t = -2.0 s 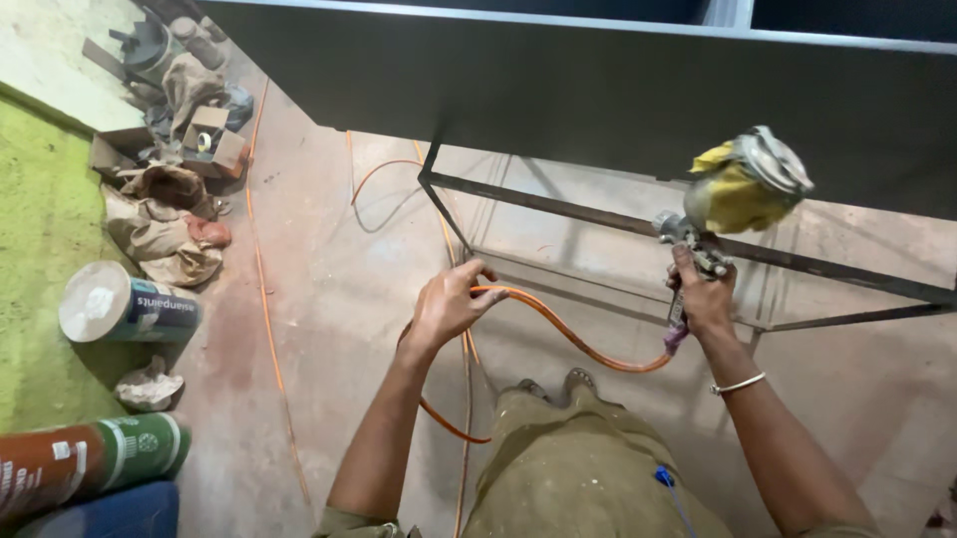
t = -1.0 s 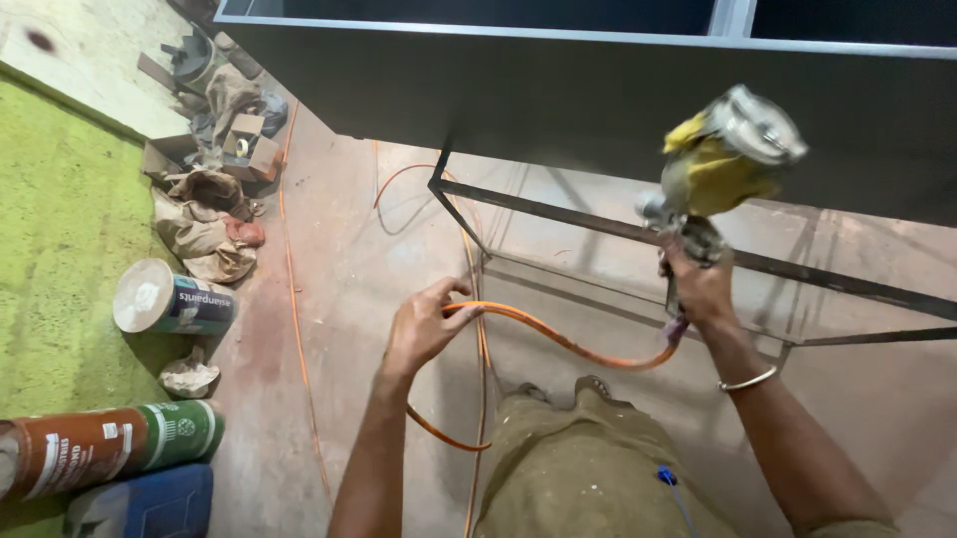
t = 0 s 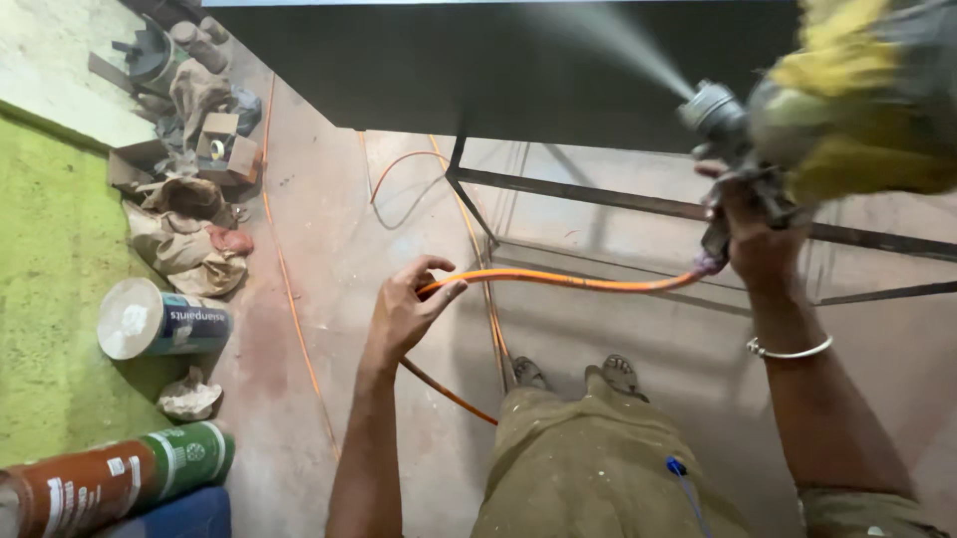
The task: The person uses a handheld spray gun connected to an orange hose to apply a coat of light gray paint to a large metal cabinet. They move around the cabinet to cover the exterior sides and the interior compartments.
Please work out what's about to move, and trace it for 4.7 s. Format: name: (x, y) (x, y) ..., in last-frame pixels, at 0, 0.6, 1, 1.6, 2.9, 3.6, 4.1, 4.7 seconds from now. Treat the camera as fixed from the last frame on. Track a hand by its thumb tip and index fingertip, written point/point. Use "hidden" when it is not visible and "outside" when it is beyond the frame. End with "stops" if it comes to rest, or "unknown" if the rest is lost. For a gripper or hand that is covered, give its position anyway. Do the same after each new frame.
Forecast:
metal spray gun with yellow-wrapped cup: (785, 138) (685, 207) (709, 163) (680, 164) (609, 174) (582, 163) (544, 152) (531, 188)
orange air hose: (486, 275) (455, 296) (428, 277) (426, 284) (435, 284) (371, 269) (338, 269) (358, 280)
left hand: (463, 284)/(450, 272) (437, 295)/(430, 279) (400, 285)/(393, 273) (402, 288)/(393, 276) (411, 280)/(402, 266) (345, 268)/(342, 259) (311, 268)/(311, 261) (335, 269)/(331, 262)
right hand: (725, 172)/(727, 173) (643, 229)/(647, 228) (657, 195)/(660, 199) (633, 197)/(635, 209) (577, 204)/(577, 209) (546, 192)/(548, 191) (504, 181)/(517, 169) (502, 215)/(509, 218)

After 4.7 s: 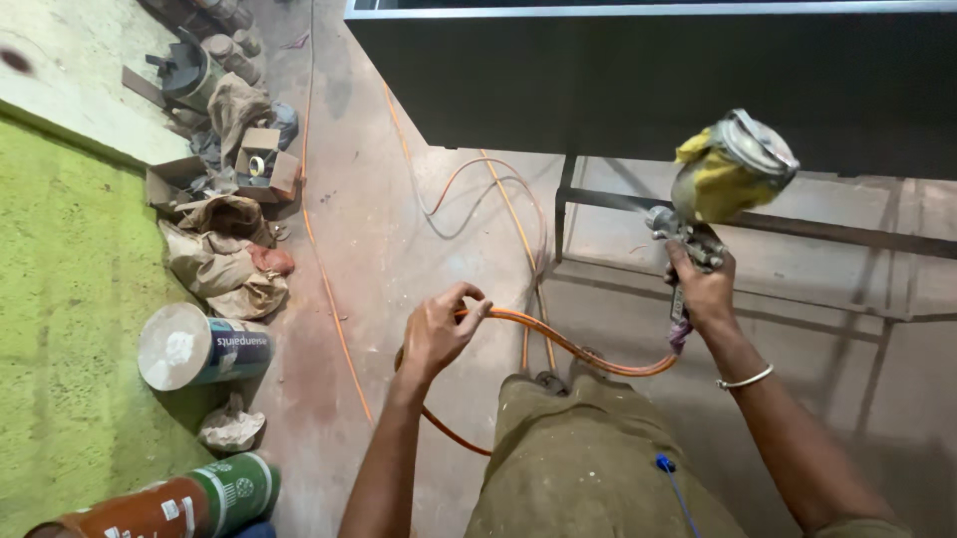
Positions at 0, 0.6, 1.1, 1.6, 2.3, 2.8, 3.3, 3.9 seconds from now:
metal spray gun with yellow-wrapped cup: (706, 212) (728, 162) (724, 143) (652, 200) (631, 194) (640, 157) (591, 200) (606, 148)
orange air hose: (511, 315) (502, 292) (487, 287) (488, 304) (417, 285) (393, 275) (435, 291) (413, 268)
left hand: (488, 304)/(477, 295) (478, 291)/(464, 281) (462, 287)/(448, 278) (466, 298)/(455, 281) (393, 276)/(391, 271) (365, 263)/(368, 260) (411, 269)/(407, 263) (383, 256)/(379, 248)
right hand: (669, 241)/(671, 244) (688, 203)/(688, 200) (686, 187)/(687, 181) (625, 231)/(628, 232) (595, 228)/(596, 223) (595, 194)/(599, 193) (568, 232)/(572, 235) (575, 188)/(574, 187)

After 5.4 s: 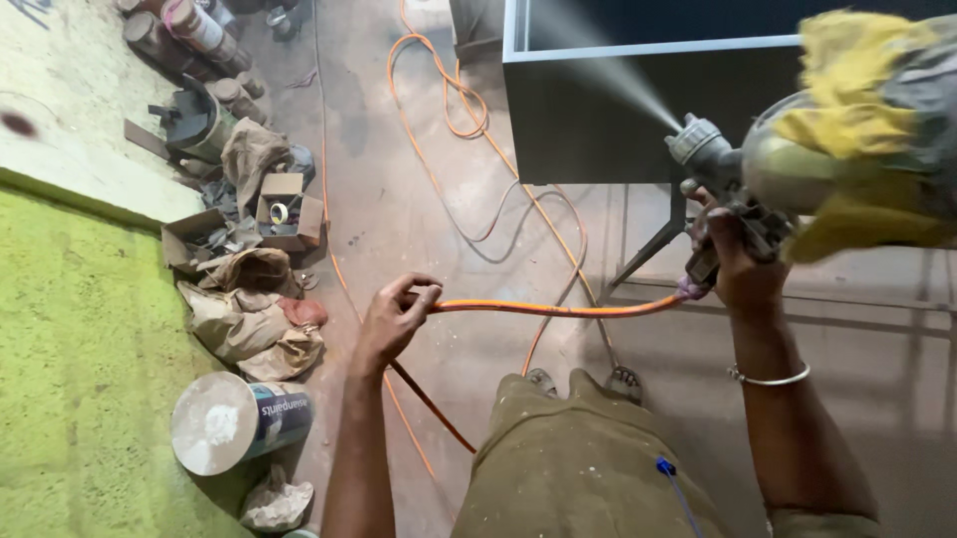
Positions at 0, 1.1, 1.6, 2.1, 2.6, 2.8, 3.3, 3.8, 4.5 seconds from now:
metal spray gun with yellow-wrapped cup: (778, 172) (775, 38) outside outside outside outside outside outside outside
orange air hose: (467, 305) (493, 302) (532, 215) (571, 179) (725, 146) (826, 132) outside outside (883, 350)
left hand: (438, 290)/(437, 286) (463, 308)/(469, 283) (515, 238)/(510, 224) (546, 204)/(543, 193) (699, 172)/(693, 161) (792, 158)/(781, 145) outside outside (845, 362)/(847, 334)
right hand: (710, 211)/(711, 205) (720, 102)/(722, 33) outside outside outside outside outside outside outside

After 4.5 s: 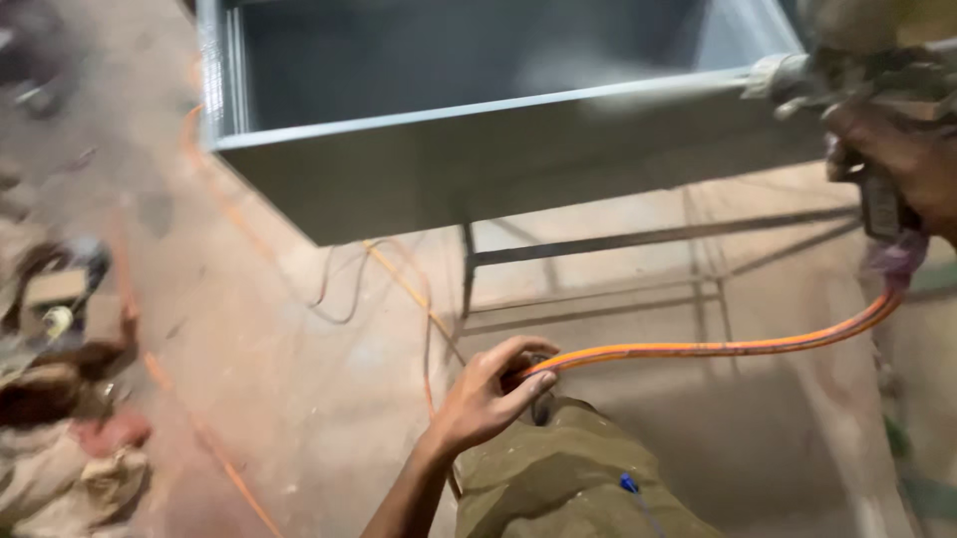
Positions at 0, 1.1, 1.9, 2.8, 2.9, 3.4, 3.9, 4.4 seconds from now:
metal spray gun with yellow-wrapped cup: (867, 78) outside outside outside outside outside outside outside
orange air hose: (576, 359) (758, 311) outside outside outside outside (920, 175) outside
left hand: (551, 377)/(553, 351) (740, 318)/(725, 323) outside outside outside outside (936, 193)/(915, 192) outside
right hand: (836, 121)/(837, 142) outside outside outside outside outside outside outside

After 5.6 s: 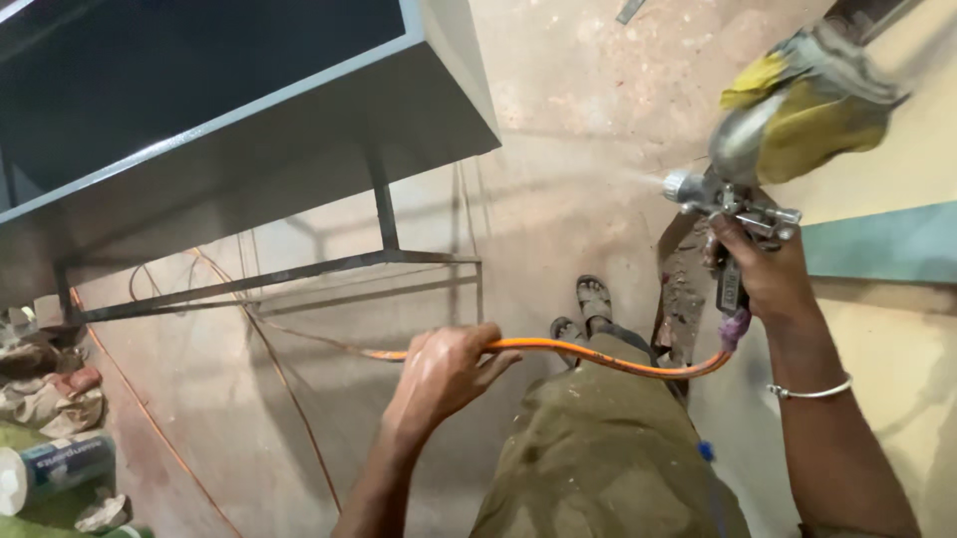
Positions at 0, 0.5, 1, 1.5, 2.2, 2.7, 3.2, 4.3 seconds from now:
metal spray gun with yellow-wrapped cup: (748, 173) (868, 75) (740, 98) outside outside (724, 57) outside outside
orange air hose: (526, 344) (534, 312) (614, 259) (576, 250) (562, 245) (575, 253) (503, 219) (528, 183)
left hand: (515, 356)/(490, 351) (517, 342)/(480, 344) (619, 272)/(581, 272) (571, 271)/(532, 280) (561, 267)/(524, 275) (577, 264)/(545, 271) (493, 251)/(467, 259) (518, 202)/(496, 211)
right hand: (709, 216)/(712, 195) (812, 143)/(815, 99) (708, 143)/(705, 130) (762, 55)/(758, 60) (782, 3)/(781, 4) (696, 96)/(697, 94) outside outside

